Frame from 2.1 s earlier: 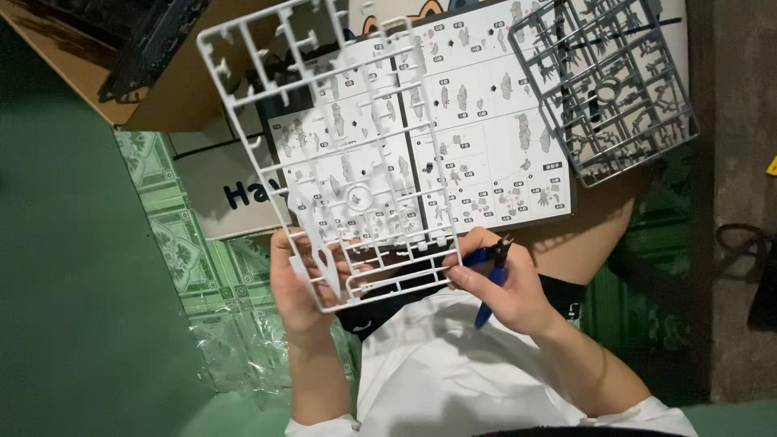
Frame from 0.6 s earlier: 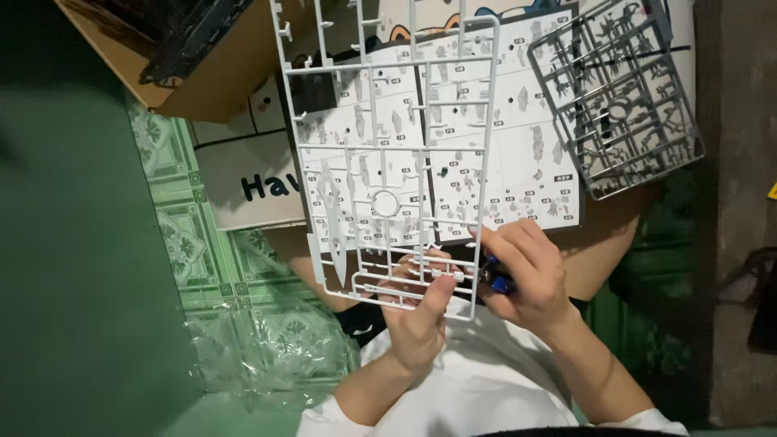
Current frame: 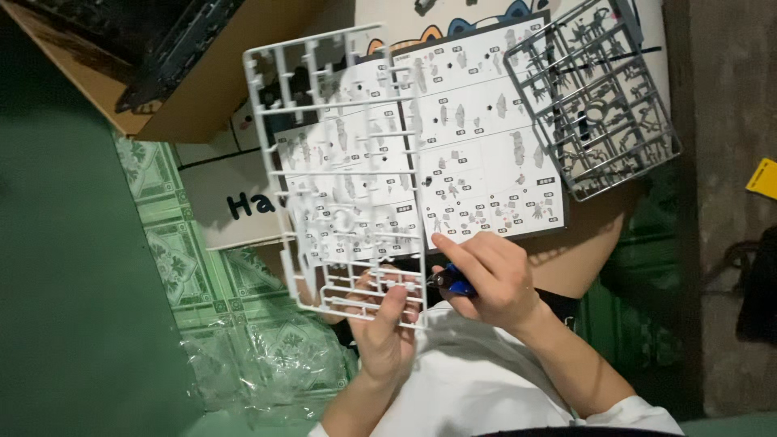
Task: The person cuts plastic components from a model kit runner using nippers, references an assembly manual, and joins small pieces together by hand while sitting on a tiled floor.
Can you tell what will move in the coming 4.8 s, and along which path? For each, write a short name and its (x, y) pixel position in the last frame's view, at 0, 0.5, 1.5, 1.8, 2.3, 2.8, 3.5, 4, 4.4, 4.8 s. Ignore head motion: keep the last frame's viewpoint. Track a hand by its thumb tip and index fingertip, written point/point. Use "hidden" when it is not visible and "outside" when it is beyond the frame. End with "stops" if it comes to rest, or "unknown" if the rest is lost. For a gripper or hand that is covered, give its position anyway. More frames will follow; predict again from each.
white plastic runner: (345, 176) (351, 175) (401, 180) (406, 181) (419, 180) (466, 166) (507, 188) (503, 241) (554, 291) (560, 344)
blue-handled nippers: (452, 280) (459, 277) (468, 290) (468, 291) (468, 291) (556, 247) (529, 295) (474, 285) (473, 276) (475, 286)
left hand: (402, 286)/(387, 280) (411, 285)/(411, 285) (434, 295)/(445, 295) (436, 297)/(446, 293) (436, 300)/(445, 304) (435, 304)/(443, 312) (385, 281)/(370, 256) (375, 305)/(368, 258) (420, 280)/(416, 253) (432, 282)/(431, 253)
right hand: (441, 272)/(438, 235) (445, 291)/(444, 229) (464, 312)/(453, 246) (462, 313)/(451, 249) (454, 308)/(447, 251) (612, 262)/(513, 213) (479, 294)/(476, 256) (465, 307)/(446, 254) (460, 287)/(444, 246) (464, 306)/(445, 251)

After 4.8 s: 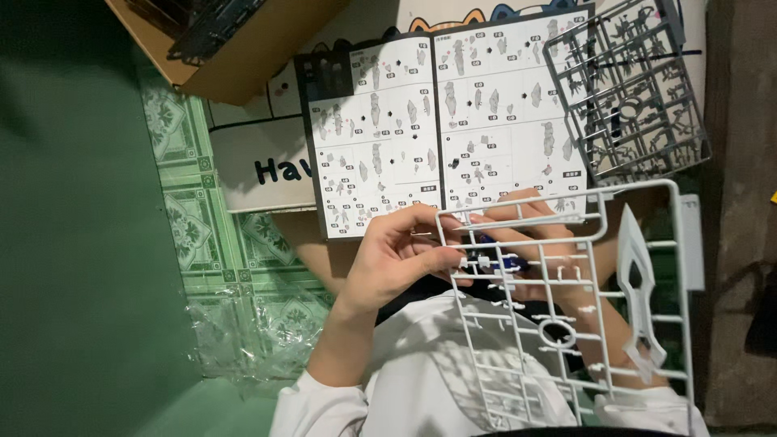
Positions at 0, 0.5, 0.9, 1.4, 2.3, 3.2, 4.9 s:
white plastic runner: (577, 322) (584, 323) (592, 324) (579, 302) (487, 163) (402, 128) (342, 135)
blue-handled nippers: (498, 261) (498, 264) (500, 261) (507, 252) (562, 170) (566, 176) (568, 163)
left hand: (456, 254)/(457, 227) (463, 258)/(467, 231) (470, 263)/(471, 234) (464, 253)/(465, 226) (393, 141)/(393, 128) (308, 123)/(301, 116) (242, 156)/(228, 144)
right hand: (485, 278)/(472, 225) (483, 266)/(479, 227) (481, 261)/(475, 232) (482, 245)/(482, 219) (544, 183)/(563, 209) (565, 185)/(593, 145) unknown

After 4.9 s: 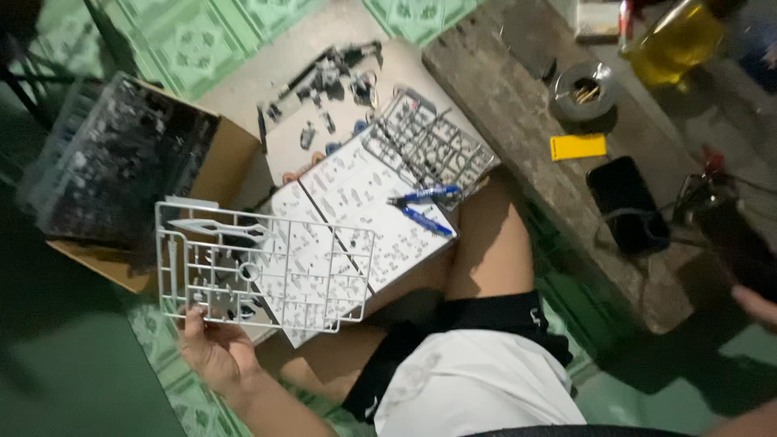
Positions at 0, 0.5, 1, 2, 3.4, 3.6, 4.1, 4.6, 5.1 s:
white plastic runner: (261, 267) (261, 272) (255, 299) (278, 291) (270, 292) stops
tiny white model part: hidden hidden hidden hidden (388, 240) (392, 245) (387, 260) (383, 269) (390, 269)
tiny dark gray model part: hidden hidden hidden hidden (347, 231) (361, 246) (367, 270) (363, 281) (364, 280)
dark phone with charging cable: hidden (653, 232) (633, 226) (594, 214) stops
left hand: (194, 316)/(183, 313) (190, 322)/(185, 320) (196, 361)/(189, 364) (227, 351)/(219, 350) (344, 238)/(346, 234) (361, 251)/(358, 242) (374, 275)/(360, 266) (369, 286)/(356, 276) (366, 282)/(356, 273)

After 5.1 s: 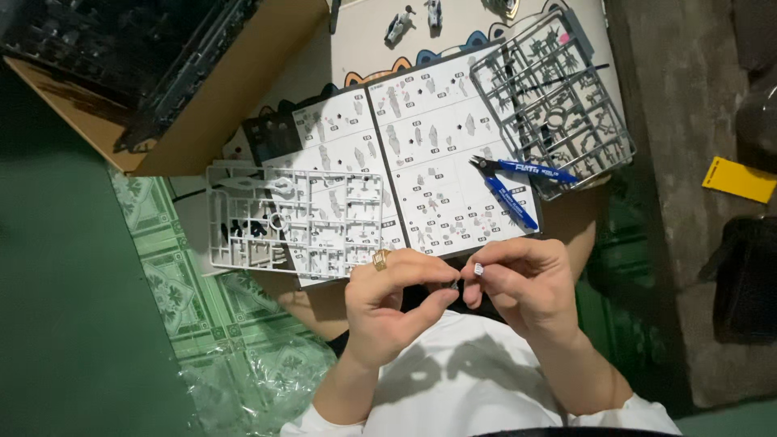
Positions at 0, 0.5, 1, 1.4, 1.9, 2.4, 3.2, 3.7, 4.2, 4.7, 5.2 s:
tiny white model part: (478, 269) (467, 253) (465, 268) (467, 280) (467, 279) (464, 280) (465, 288) (464, 289) (466, 294) (468, 298) (464, 312)
tiny dark gray model part: (454, 285) (464, 264) (464, 272) (465, 285) (465, 285) (461, 285) (463, 291) (463, 293) (465, 298) (468, 304) (465, 315)
left hand: (454, 287)/(447, 272) (463, 272)/(458, 256) (461, 277)/(460, 263) (464, 287)/(463, 274) (458, 285)/(460, 274) (458, 285)/(460, 273) (466, 291)/(467, 280) (465, 292)/(466, 280) (462, 302)/(466, 292) (468, 305)/(464, 292) (464, 311)/(461, 309)
right hand: (485, 269)/(477, 257) (470, 254)/(472, 245) (465, 271)/(469, 270) (466, 280)/(468, 280) (469, 283)/(474, 278) (467, 284)/(468, 282) (470, 288)/(475, 290) (473, 280)/(474, 291) (466, 290)/(469, 301) (471, 309)/(472, 295) (470, 313)/(466, 308)

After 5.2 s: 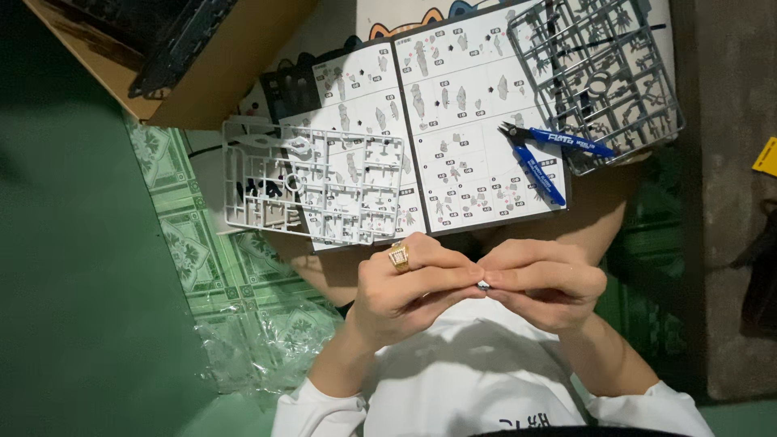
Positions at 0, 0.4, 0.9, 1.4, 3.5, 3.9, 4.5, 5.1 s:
tiny white model part: (483, 284) (470, 262) (461, 254) (467, 256) (419, 206) (389, 193) (361, 179) (339, 173)
tiny dark gray model part: (483, 288) (470, 265) (461, 257) hidden hidden hidden hidden hidden
black smartphone: hidden hidden hidden hidden outside outside outside (774, 259)
dark phone with charging cable: (761, 277) (761, 277) (761, 277) (761, 277) outside outside stops
left hand: (484, 282)/(481, 280) (472, 264)/(470, 258) (462, 255)/(462, 248) (464, 256)/(464, 249) (420, 210)/(416, 204) (392, 198)/(387, 193) (364, 186)/(357, 177) (341, 179)/(335, 172)
right hand: (488, 287)/(484, 280) (478, 265)/(474, 257) (474, 253)/(466, 253) (472, 254)/(463, 265) outside unknown

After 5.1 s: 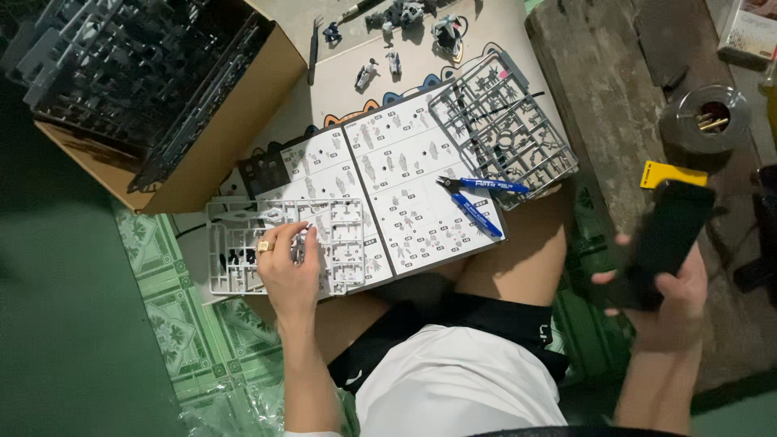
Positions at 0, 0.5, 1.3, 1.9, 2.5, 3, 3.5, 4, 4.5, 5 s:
white plastic runner: (287, 246) (287, 246) (287, 246) (287, 246) (287, 246) (287, 246) (287, 246) (287, 246) (293, 236) (297, 230)
tiny white model part: (308, 226) (309, 221) (312, 219) (312, 217) (312, 217) (313, 217) (315, 216) (314, 216) (309, 210) (314, 220)
black smartphone: (662, 245) (665, 211) (663, 207) (665, 210) (662, 209) (658, 207) (655, 222) (648, 217) (645, 220) (678, 246)
left hand: (311, 231)/(305, 225) (311, 226)/(306, 222) (315, 223)/(310, 220) (316, 223)/(310, 219) (316, 223)/(311, 219) (316, 222)/(312, 218) (316, 221)/(312, 217) (316, 222)/(312, 218) (311, 214)/(306, 209) (315, 225)/(310, 217)
right hand: (655, 279)/(657, 222) (616, 260)/(666, 200) (622, 247)/(670, 206) (647, 241)/(667, 195) (636, 248)/(666, 191) (648, 235)/(658, 191) (651, 219)/(656, 190) (635, 243)/(660, 196) (641, 237)/(660, 202) (716, 235)/(696, 225)

